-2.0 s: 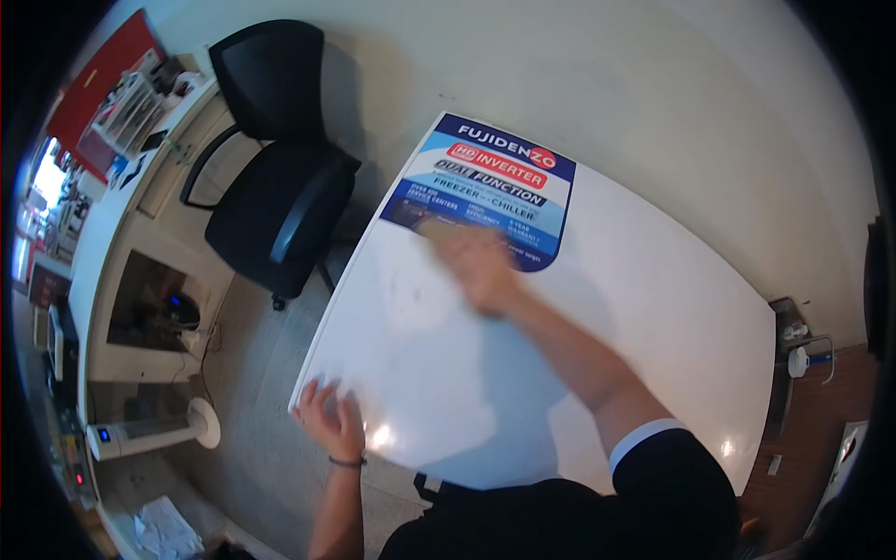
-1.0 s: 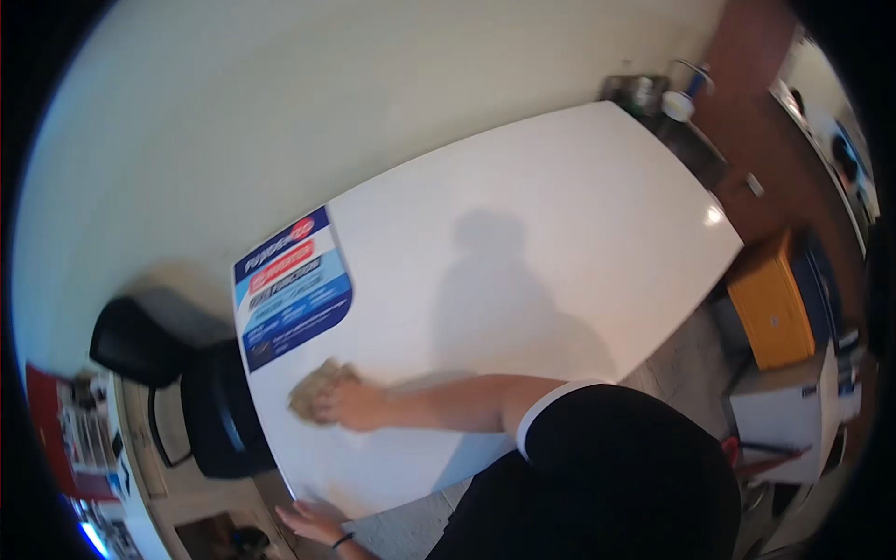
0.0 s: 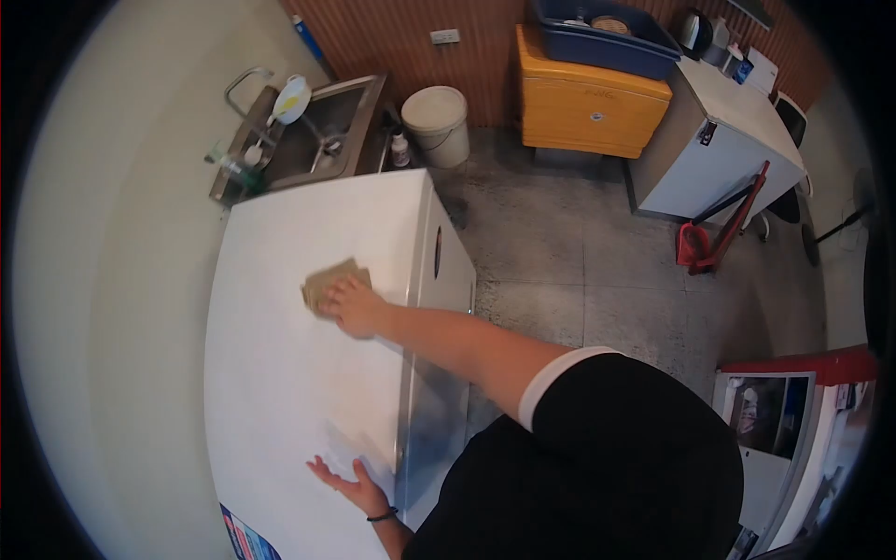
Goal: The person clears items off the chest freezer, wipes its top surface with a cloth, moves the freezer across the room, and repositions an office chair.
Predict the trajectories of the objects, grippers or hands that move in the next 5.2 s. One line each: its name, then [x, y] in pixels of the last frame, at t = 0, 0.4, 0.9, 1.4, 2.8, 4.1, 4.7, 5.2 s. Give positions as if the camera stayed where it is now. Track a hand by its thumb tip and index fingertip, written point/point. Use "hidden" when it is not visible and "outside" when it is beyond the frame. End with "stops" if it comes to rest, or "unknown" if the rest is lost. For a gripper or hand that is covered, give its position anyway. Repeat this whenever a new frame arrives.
tan cleaning cloth: [333, 287] [379, 242] [519, 155] [603, 128] hidden hidden hidden hidden
left hand: [354, 463]/[306, 464] [388, 338]/[341, 325] [419, 146]/[388, 131] [460, 103]/[433, 89] [635, 517]/[630, 537] outside outside [246, 559]/[247, 548]
right hand: [341, 317]/[326, 302] [389, 272]/[371, 259] [527, 162]/[524, 162] [602, 124]/[604, 123] [429, 367]/[402, 338] [379, 548]/[399, 532] outside outside

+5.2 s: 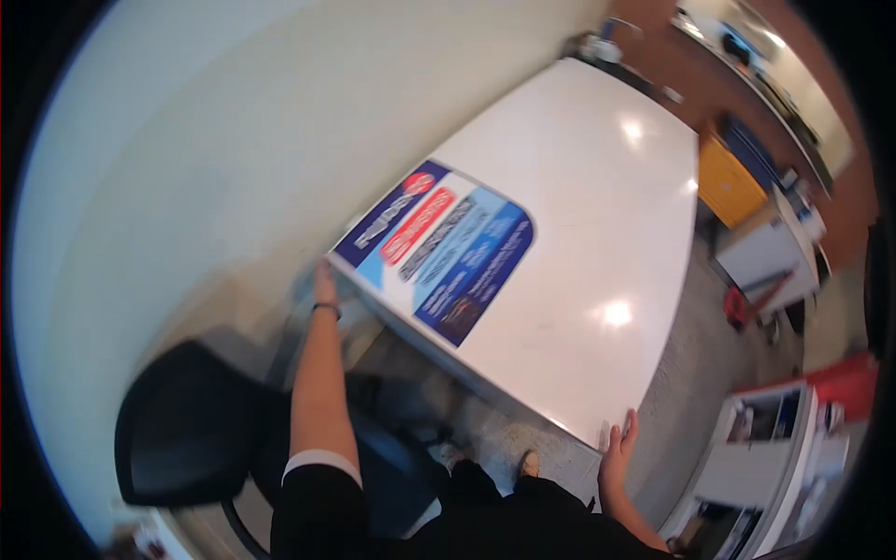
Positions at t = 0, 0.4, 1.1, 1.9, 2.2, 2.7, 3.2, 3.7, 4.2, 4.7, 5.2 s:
white chest freezer: [560, 231] [565, 229] [564, 233] [568, 218] [545, 191] [545, 191] [545, 191] [545, 191] [545, 191] [545, 191] [636, 115]
left hand: [323, 259]/[325, 254] [326, 266]/[341, 254] [340, 265]/[347, 257] [334, 279]/[349, 271] [372, 333]/[358, 315] [775, 330]/[769, 295] [822, 213]/[814, 178] [771, 139]/[765, 121] [718, 95]/[710, 88] [687, 113]/[681, 110] [684, 116]/[679, 115]
right hand: [613, 429]/[632, 412] [592, 436]/[603, 421] [595, 441]/[608, 430] [614, 436]/[631, 417] [632, 445]/[644, 427] [697, 455]/[694, 444] [732, 370]/[731, 369] [753, 351]/[749, 355] [715, 149]/[710, 151] [677, 115]/[671, 117] [684, 118]/[679, 120]

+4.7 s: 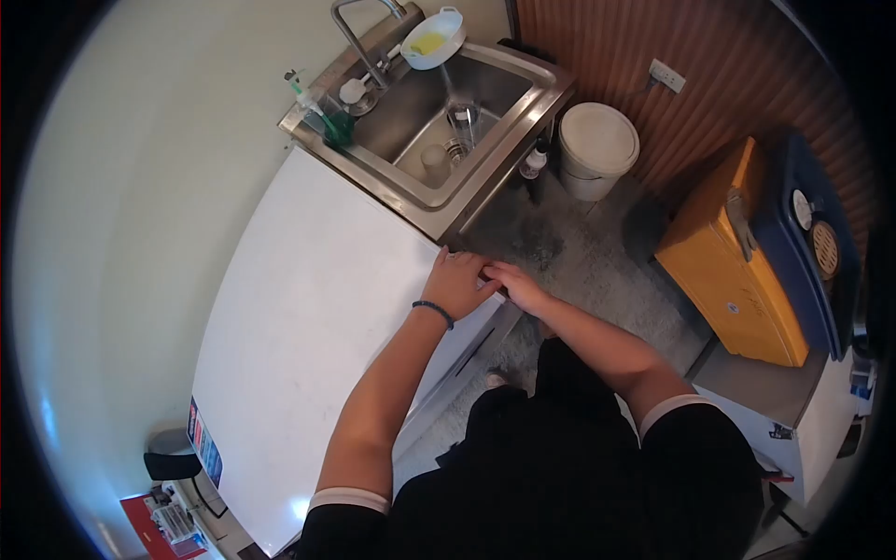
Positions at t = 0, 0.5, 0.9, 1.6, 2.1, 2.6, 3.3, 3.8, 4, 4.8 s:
white chest freezer: [308, 343] [312, 331] [315, 334] [312, 315] [300, 299] stops
stainless steel sink unit: [434, 126] [434, 126] [434, 126] [434, 126] [434, 126] [457, 107] [449, 110] [456, 115] stops
left hand: [493, 282]/[486, 263] [483, 290]/[475, 281] [476, 291]/[475, 282] [478, 272]/[481, 270] [478, 242]/[483, 243] [460, 202]/[470, 204] [447, 202]/[455, 200] [442, 202]/[448, 201] [444, 197]/[450, 201] [443, 194]/[450, 201]
right hand: [490, 266]/[478, 267] [496, 287]/[488, 285] [496, 290]/[489, 284] [532, 208]/[532, 207] [583, 86]/[591, 81] [518, 57]/[520, 70] [517, 57]/[515, 69] [515, 54]/[518, 71] [515, 54]/[521, 72] [515, 51]/[526, 67]

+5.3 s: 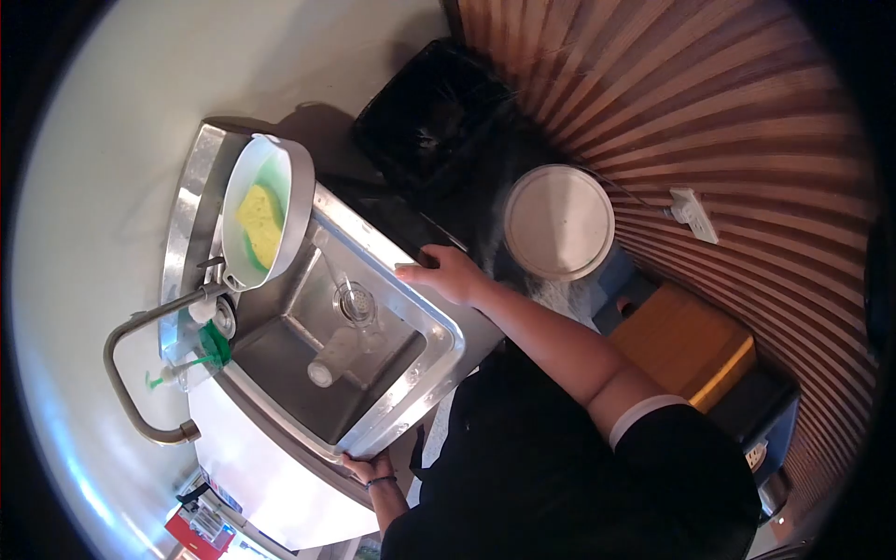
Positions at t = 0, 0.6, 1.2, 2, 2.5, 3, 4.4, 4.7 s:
stainless steel sink unit: [333, 322] [322, 351] [240, 471] stops
left hand: [340, 452]/[350, 433] [347, 462]/[361, 437] [435, 558]/[433, 547] [424, 537]/[426, 531] [422, 556]/[425, 553] outside/[386, 559] [263, 522]/[262, 518] [248, 514]/[248, 511]
right hand: [403, 275]/[427, 277] [408, 261]/[422, 238] [365, 511]/[370, 490] [336, 516]/[326, 513] [307, 553]/[301, 554] [280, 544]/[276, 542] [274, 532]/[278, 529] [303, 545]/[309, 544]

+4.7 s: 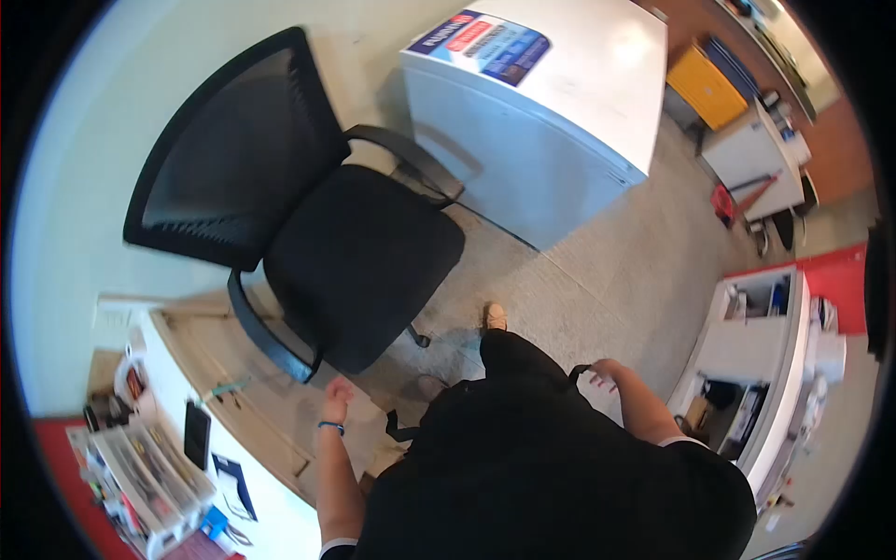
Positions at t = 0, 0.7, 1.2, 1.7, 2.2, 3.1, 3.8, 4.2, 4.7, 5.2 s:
white chest freezer: [553, 91] [553, 91] [564, 63] [563, 64] [562, 63] [562, 68] [561, 69] [562, 67] [559, 71] [569, 67]
left hand: [346, 384]/[345, 377] [429, 96]/[417, 98] [422, 41]/[403, 56] [421, 35]/[404, 59] [417, 40]/[403, 64] [420, 34]/[427, 42] [419, 36]/[425, 43] [415, 38]/[419, 47] [416, 46]/[415, 55] [422, 32]/[423, 42]
right hand: [582, 369]/[585, 373] [661, 172]/[658, 181] [644, 161]/[645, 170] [641, 153]/[644, 165] [644, 158]/[643, 164] [642, 143]/[655, 145] [643, 146]/[650, 146] [645, 146]/[656, 146] [651, 151]/[661, 154] [654, 146]/[658, 161]

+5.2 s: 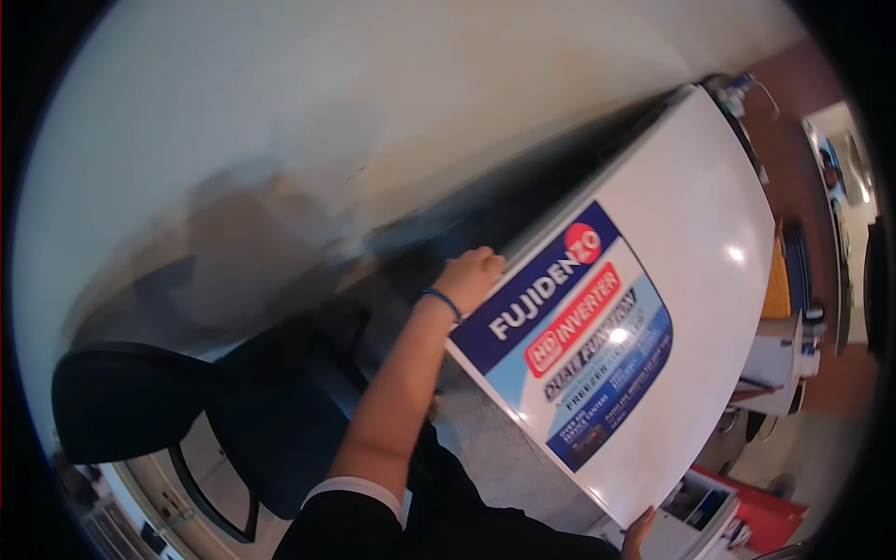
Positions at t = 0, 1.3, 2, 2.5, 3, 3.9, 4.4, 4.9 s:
white chest freezer: [658, 294] [696, 311] [712, 347] [719, 312] [687, 271] [656, 252] [659, 225] [644, 216]
left hand: [498, 258]/[490, 270] [517, 286]/[503, 262] [502, 257]/[496, 267] [499, 271]/[492, 277] [485, 269]/[492, 276] [483, 281]/[491, 294] [485, 279]/[496, 287] [430, 300]/[435, 282]
right hand: [652, 507]/[648, 506] [656, 508]/[655, 507] [648, 520]/[646, 514] [666, 515]/[660, 512] [666, 502]/[658, 500] [682, 492]/[670, 488] [665, 491]/[645, 492] [732, 405]/[741, 392]

